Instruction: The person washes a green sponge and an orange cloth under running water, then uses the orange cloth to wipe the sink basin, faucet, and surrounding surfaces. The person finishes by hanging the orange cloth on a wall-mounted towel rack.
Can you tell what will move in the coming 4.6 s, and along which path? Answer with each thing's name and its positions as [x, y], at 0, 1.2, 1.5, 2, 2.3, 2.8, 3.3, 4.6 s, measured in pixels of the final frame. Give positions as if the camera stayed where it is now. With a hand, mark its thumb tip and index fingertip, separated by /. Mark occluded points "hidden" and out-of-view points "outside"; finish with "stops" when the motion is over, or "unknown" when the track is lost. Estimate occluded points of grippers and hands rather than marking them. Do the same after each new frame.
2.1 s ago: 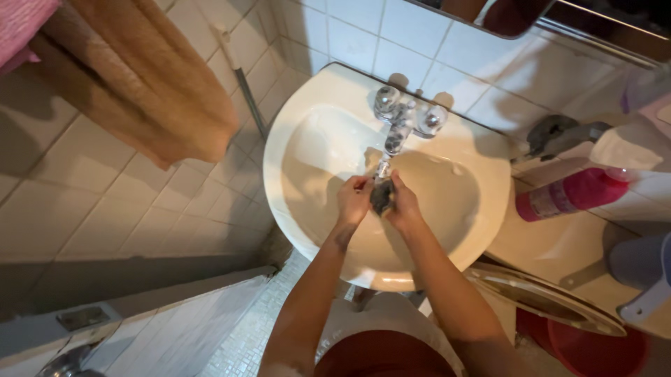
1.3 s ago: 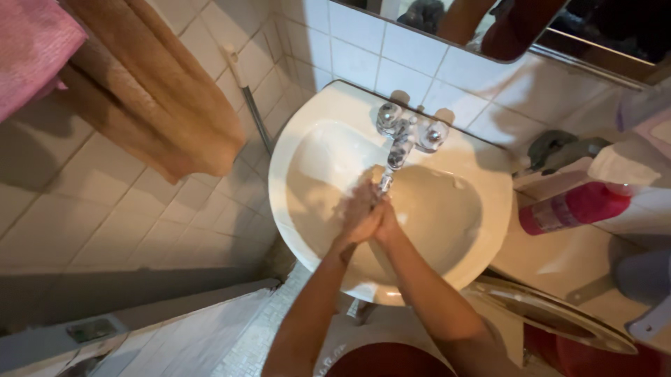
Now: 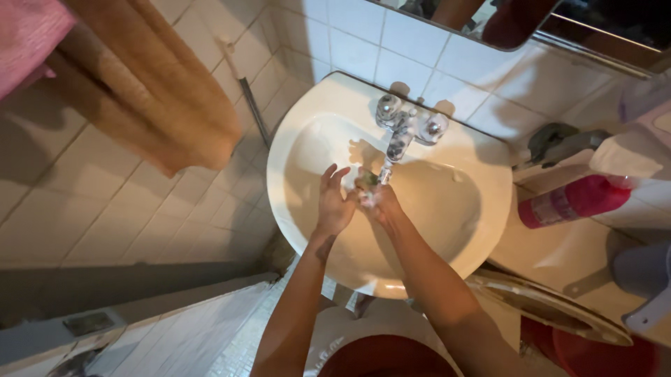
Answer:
green and yellow sponge: [369, 184] [368, 198] [383, 194] [411, 244] [378, 199] [334, 138] [431, 188] [373, 195]
left hand: [354, 192]/[346, 168] [360, 192]/[360, 188] [368, 195]/[373, 197] [387, 184]/[389, 186] [355, 168]/[357, 165] [345, 184]/[346, 180] [392, 185]/[391, 193] [375, 203]/[364, 180]
right hand: [363, 189]/[361, 170] [372, 197]/[386, 182] [397, 210]/[386, 201] [411, 267]/[416, 264] [331, 230]/[322, 220] [344, 156]/[338, 142] [431, 206]/[426, 196] [375, 191]/[371, 171]

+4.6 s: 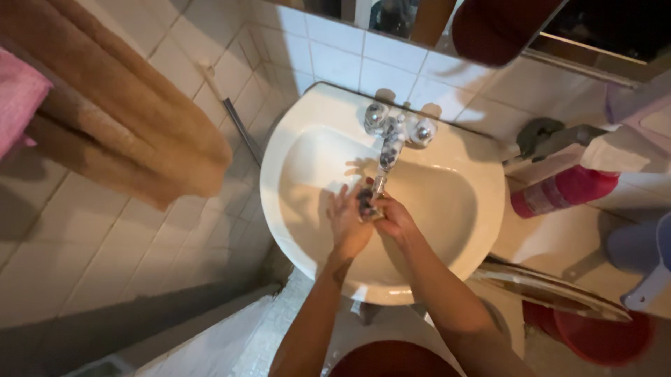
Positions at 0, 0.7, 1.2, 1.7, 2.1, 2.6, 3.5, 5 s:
green and yellow sponge: [368, 204] [370, 205] [435, 200] [521, 194] [501, 189] [499, 195] stops
left hand: [371, 212]/[358, 189] [358, 219]/[357, 206] [389, 182]/[393, 189] [433, 217]/[431, 205] [430, 225]/[427, 217] [435, 234]/[433, 229] [440, 238]/[438, 233] [454, 249]/[466, 250]
right hand: [370, 198]/[364, 179] [376, 192]/[374, 191] [434, 199]/[437, 193] [525, 193]/[534, 190] [478, 219]/[496, 196] [487, 252]/[486, 238] [491, 249]/[491, 243] [498, 259]/[502, 249]

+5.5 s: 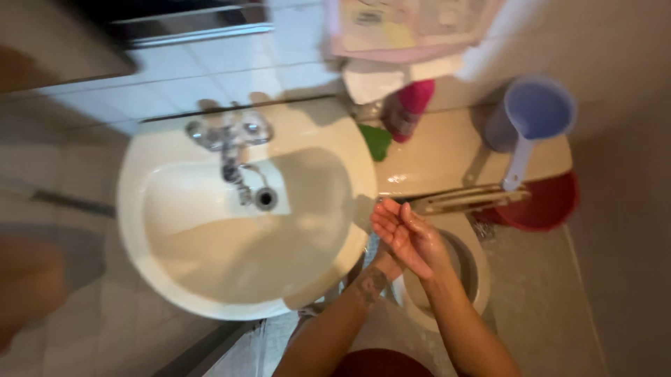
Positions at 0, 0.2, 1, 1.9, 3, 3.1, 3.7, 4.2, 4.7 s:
orange cloth: hidden hidden hidden outside outside outside [268, 233] [269, 216] [261, 214]
left hand: [392, 217]/[404, 212] [383, 224]/[397, 212] [195, 261]/[209, 243] [36, 307]/[16, 297] outside outside [219, 233]/[225, 232] [227, 211]/[252, 211] [227, 199]/[247, 193]
right hand: [409, 207]/[387, 205] [392, 194]/[348, 200] [259, 188]/[235, 214] [223, 211]/[230, 210] outside [17, 338]/outside [273, 207]/[265, 211] [266, 198]/[251, 198] [233, 224]/[235, 207]

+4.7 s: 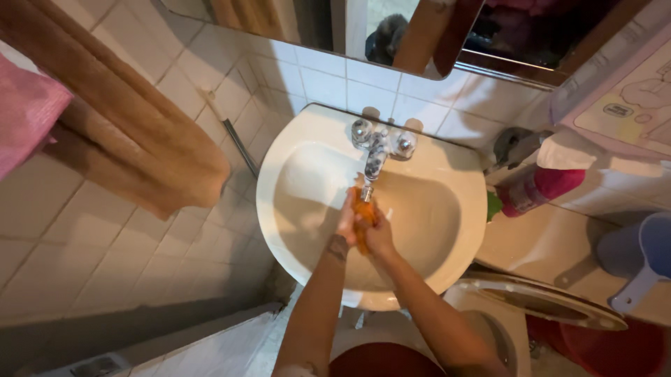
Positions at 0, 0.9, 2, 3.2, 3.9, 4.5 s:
orange cloth: [364, 218] [360, 216] [365, 236] [418, 206] [414, 116] [338, 98]
left hand: [350, 192]/[367, 195] [384, 228]/[373, 216] [371, 214]/[375, 218] [377, 201]/[365, 200] [375, 207]/[371, 194] [361, 195]/[361, 187]
right hand: [358, 214]/[362, 202] [372, 201]/[355, 201] [356, 249]/[351, 226] [452, 192]/[470, 186] [427, 108]/[436, 78] [360, 104]/[346, 99]

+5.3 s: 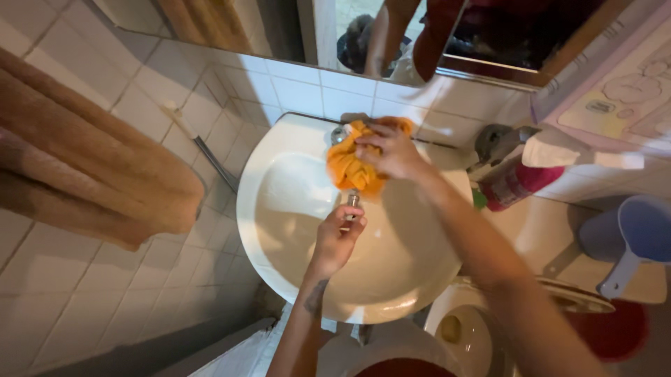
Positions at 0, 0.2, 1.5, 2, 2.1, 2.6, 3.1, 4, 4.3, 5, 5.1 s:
orange cloth: [359, 159] [364, 151] [376, 197] [345, 234] [349, 230] [354, 231] [343, 243] [347, 234] [351, 245] [335, 237] [334, 237]
left hand: [363, 219]/[360, 213] [361, 221]/[358, 214] [339, 232]/[336, 226] [331, 212]/[334, 211] [331, 210]/[340, 209] [331, 205]/[349, 211] [343, 228]/[344, 226] [336, 214]/[349, 209] [351, 222]/[355, 214] [327, 206]/[331, 215] [318, 204]/[326, 213]
right hand: [364, 149]/[364, 135] [370, 148]/[384, 128] [385, 204]/[389, 195] [342, 216]/[350, 207] [339, 215]/[341, 207] [334, 231]/[337, 228] [355, 210]/[352, 209] [351, 213]/[342, 214] [345, 231]/[339, 233] [321, 246]/[323, 234] [320, 252]/[321, 225]

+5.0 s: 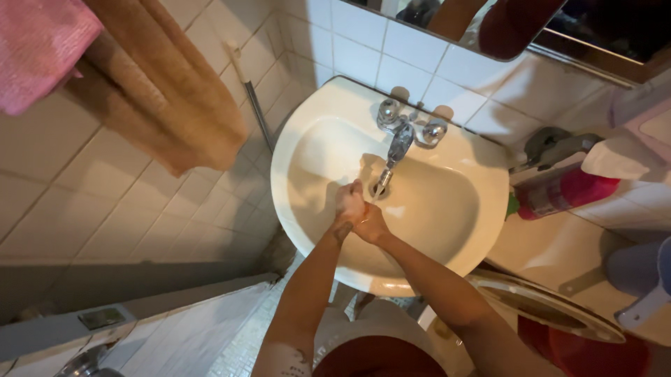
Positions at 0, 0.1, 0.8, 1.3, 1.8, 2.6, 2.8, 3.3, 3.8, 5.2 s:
orange cloth: [360, 213] [359, 212] [345, 110] [332, 102] [323, 102] [298, 246] [280, 210] [408, 288] [427, 286] [495, 212]
left hand: [358, 180]/[360, 191] [350, 176]/[356, 188] [309, 107]/[305, 105] [362, 115]/[374, 90] [323, 108]/[321, 89] [300, 231]/[280, 218] [281, 205]/[265, 193] [364, 284]/[396, 266] [377, 310]/[385, 310] [387, 191]/[394, 193]
right hand: [345, 218]/[348, 208] [344, 222]/[350, 197] [371, 74]/[386, 81] [396, 110]/[395, 105] [438, 157]/[438, 154] [354, 172]/[355, 168] [381, 179]/[382, 175] [471, 296]/[473, 295] [421, 284]/[435, 286] [473, 231]/[483, 205]

